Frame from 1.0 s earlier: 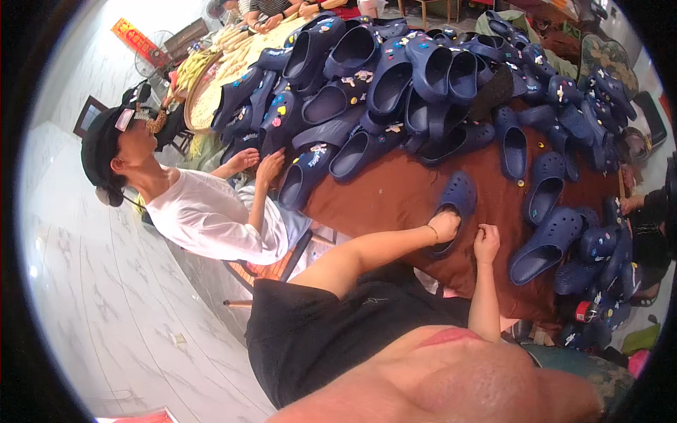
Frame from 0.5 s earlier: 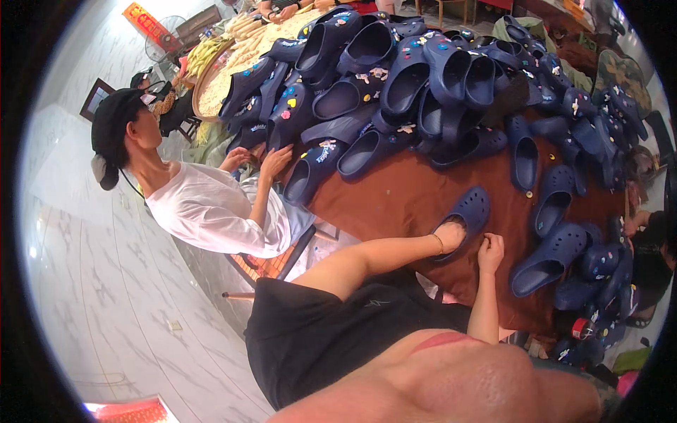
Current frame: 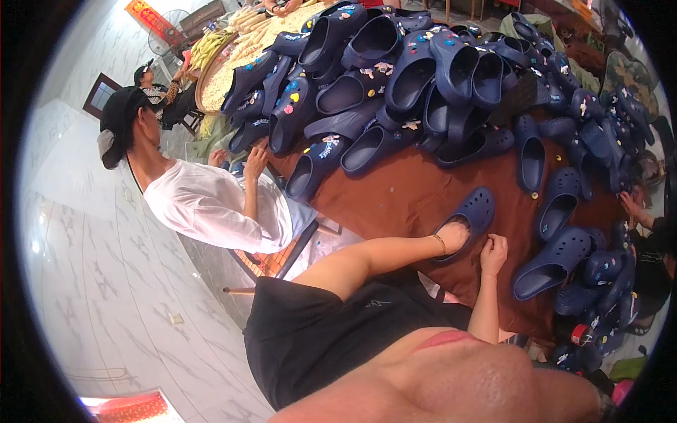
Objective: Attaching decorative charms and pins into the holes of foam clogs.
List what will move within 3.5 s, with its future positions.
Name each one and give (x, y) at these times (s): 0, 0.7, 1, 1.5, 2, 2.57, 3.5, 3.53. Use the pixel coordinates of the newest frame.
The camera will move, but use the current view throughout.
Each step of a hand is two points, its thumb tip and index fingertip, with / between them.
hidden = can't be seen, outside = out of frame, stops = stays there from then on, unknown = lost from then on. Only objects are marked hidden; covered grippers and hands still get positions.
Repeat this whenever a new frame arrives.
plain navy foam clog: (468, 221) (463, 218) (460, 214) (463, 219) (463, 219) (465, 220) (453, 215) (453, 216)
navy clog with charms: (603, 266) (603, 266) (603, 266) (603, 266) (611, 261) (623, 253) (501, 217) (501, 217)
left hand: (466, 238)/(462, 239) (457, 233)/(453, 234) (454, 232)/(449, 232) (460, 236)/(456, 237) (463, 235)/(459, 235) (462, 235)/(458, 236) (446, 232)/(444, 232) (446, 233)/(443, 232)
right hand: (493, 241)/(492, 237) (502, 238)/(502, 234) (580, 248)/(584, 242) (584, 273)/(605, 267) (601, 263)/(612, 268) (646, 255)/(656, 262) (526, 201)/(535, 203) (523, 207)/(532, 206)

